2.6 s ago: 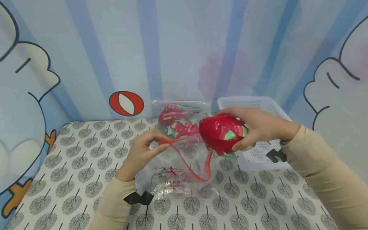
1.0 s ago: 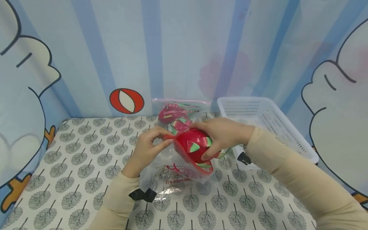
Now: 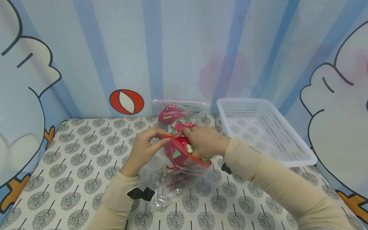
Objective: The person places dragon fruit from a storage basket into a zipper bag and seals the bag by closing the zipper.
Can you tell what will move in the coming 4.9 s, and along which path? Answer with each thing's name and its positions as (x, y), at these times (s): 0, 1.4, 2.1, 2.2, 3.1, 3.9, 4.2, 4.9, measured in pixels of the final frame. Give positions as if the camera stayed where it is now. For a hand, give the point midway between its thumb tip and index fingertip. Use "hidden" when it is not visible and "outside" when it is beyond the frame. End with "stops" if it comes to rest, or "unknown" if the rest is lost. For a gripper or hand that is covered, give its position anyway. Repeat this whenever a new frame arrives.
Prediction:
red dragon fruit with green leaves: (181, 152) (177, 159) (177, 159) (177, 159) (178, 158) (175, 160) stops
left hand: (171, 137) (171, 142) (166, 142) (166, 142) (162, 141) (164, 141) (162, 139) (160, 140)
right hand: (183, 148) (177, 152) (182, 147) (183, 146) (206, 143) (193, 149) (193, 150) (196, 143)

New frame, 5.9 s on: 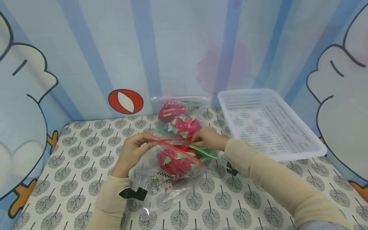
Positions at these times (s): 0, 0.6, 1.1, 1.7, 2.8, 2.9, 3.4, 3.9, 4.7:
red dragon fruit with green leaves: (175, 159) (178, 161) (180, 158) (182, 160) (181, 160) (181, 160) (181, 160) (180, 165) (180, 166)
clear Toy Story bag with red zipper: (170, 173) (171, 168) (174, 160) (177, 157) (177, 156) (177, 156) (176, 155) (175, 156) (175, 151)
left hand: (158, 140) (155, 138) (153, 135) (151, 132) (149, 131) (150, 131) (149, 130) (142, 128) (128, 125)
right hand: (191, 144) (194, 141) (198, 134) (199, 133) (205, 148) (206, 152) (206, 158) (211, 146) (219, 128)

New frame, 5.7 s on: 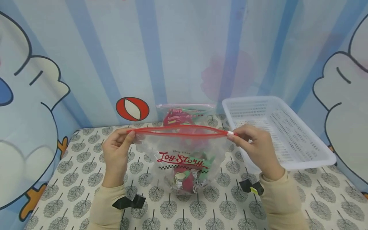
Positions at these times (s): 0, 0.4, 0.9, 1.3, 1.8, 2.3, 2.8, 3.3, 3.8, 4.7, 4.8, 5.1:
red dragon fruit with green leaves: (186, 176) (188, 177) (188, 177) (188, 177) (192, 179) (194, 179) (191, 182) (190, 181) stops
left hand: (139, 130) (138, 130) (136, 128) (160, 136) (208, 141) (212, 138) (211, 142) (204, 142) (196, 143) (181, 141) (178, 141) (174, 141)
right hand: (226, 137) (221, 137) (218, 137) (216, 139) (214, 139) (212, 140) (213, 145) (217, 141) (220, 138) (225, 134) stops

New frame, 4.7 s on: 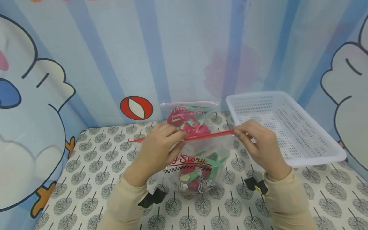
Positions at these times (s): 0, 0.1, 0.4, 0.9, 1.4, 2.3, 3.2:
left hand: (186, 138) (183, 139) (178, 139) (170, 139) (163, 139) (148, 139) (147, 128)
right hand: (230, 131) (230, 131) (231, 130) (233, 130) (234, 129) (236, 127) (236, 123)

